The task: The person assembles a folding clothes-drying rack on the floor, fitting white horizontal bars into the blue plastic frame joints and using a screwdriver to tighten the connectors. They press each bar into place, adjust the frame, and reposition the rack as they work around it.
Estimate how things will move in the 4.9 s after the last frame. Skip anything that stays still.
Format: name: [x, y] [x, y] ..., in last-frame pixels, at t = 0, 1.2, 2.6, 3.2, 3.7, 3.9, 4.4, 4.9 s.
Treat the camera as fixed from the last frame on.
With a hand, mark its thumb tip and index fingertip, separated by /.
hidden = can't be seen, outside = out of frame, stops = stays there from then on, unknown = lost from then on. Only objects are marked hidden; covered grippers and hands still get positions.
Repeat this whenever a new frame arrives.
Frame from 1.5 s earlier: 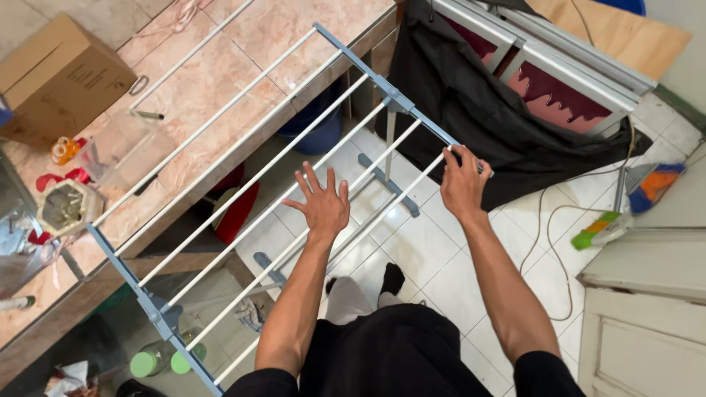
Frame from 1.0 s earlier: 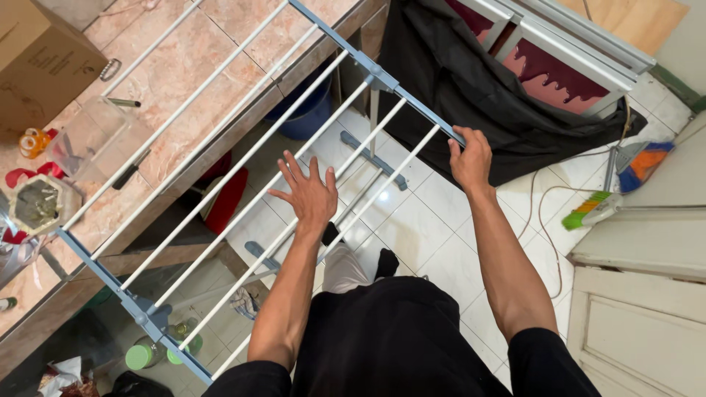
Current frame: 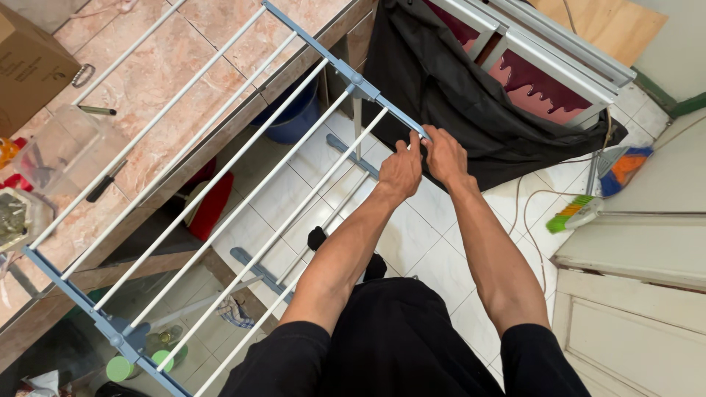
white and blue folding drying rack: [243, 206] [240, 211] [240, 211] [245, 200] [253, 200] [253, 200] [265, 230] [290, 242]
white rack bar: [308, 266] [304, 274] [302, 277] [305, 267] [323, 254] [323, 258] [332, 286] [360, 308]
left hand: [412, 169]/[409, 134] [417, 158]/[405, 159] [416, 171]/[411, 167] [406, 163]/[399, 169] [308, 273]/[303, 269] [234, 347]/[218, 350] [207, 389]/outside [205, 377]/[203, 375]
right hand: [425, 140]/[423, 128] [424, 144]/[423, 132] [427, 145]/[425, 130] [419, 153]/[421, 128] [401, 167]/[402, 152] [403, 150]/[412, 145] [431, 193]/[441, 195] [412, 280]/[423, 280]

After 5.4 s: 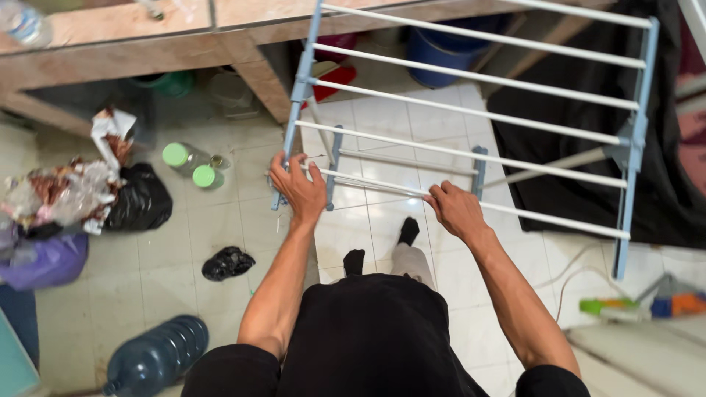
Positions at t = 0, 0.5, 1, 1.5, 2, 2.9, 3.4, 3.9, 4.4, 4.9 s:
white rack bar: [461, 202] [446, 188] [444, 202] [453, 194] [454, 186] [460, 187] [469, 190] [463, 189] stops
left hand: [314, 167]/[305, 159] [291, 165]/[302, 153] [306, 154]/[303, 166] [306, 150]/[310, 158] [306, 147]/[309, 151] [315, 145]/[308, 156] [309, 145]/[310, 151] [302, 144]/[307, 153] [295, 150]/[306, 166] [304, 146]/[309, 168]
right hand: [425, 198]/[434, 196] [414, 182]/[427, 190] [412, 189]/[429, 209] [420, 190]/[432, 195] [420, 188]/[432, 187] [423, 187]/[428, 184] [418, 187]/[423, 183] [417, 185]/[421, 182] [415, 186]/[418, 192] [414, 187]/[417, 180]

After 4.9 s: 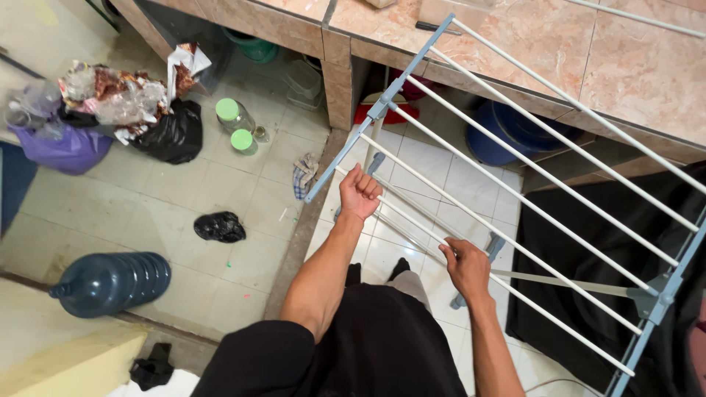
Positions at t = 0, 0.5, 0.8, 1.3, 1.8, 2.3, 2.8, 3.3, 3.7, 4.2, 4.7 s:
white and blue folding drying rack: [521, 198] [524, 196] [523, 193] [523, 193] [523, 193] [523, 193] [523, 193] [530, 206] [539, 229] [556, 263] [588, 283]
white rack bar: [485, 271] [491, 271] [488, 270] [491, 269] [498, 272] [510, 263] [501, 158] [506, 149] [533, 174] [563, 187] [604, 184]
left hand: [359, 164]/[355, 185] [369, 167]/[366, 175] [354, 163]/[359, 180] [369, 165]/[367, 176] [370, 187]/[360, 184] [409, 229]/[403, 226] [405, 211]/[400, 210] [428, 200]/[415, 166] [437, 212]/[427, 175] [466, 221]/[460, 183] [503, 215]/[505, 181]
right hand: [442, 244]/[447, 239] [442, 244]/[448, 240] [441, 239]/[444, 247] [441, 239]/[447, 238] [444, 242]/[449, 238] [451, 246]/[454, 241] [526, 234]/[558, 224] [539, 242]/[566, 226] [552, 274]/[576, 252] [563, 304]/[593, 295] [586, 318]/[619, 316]

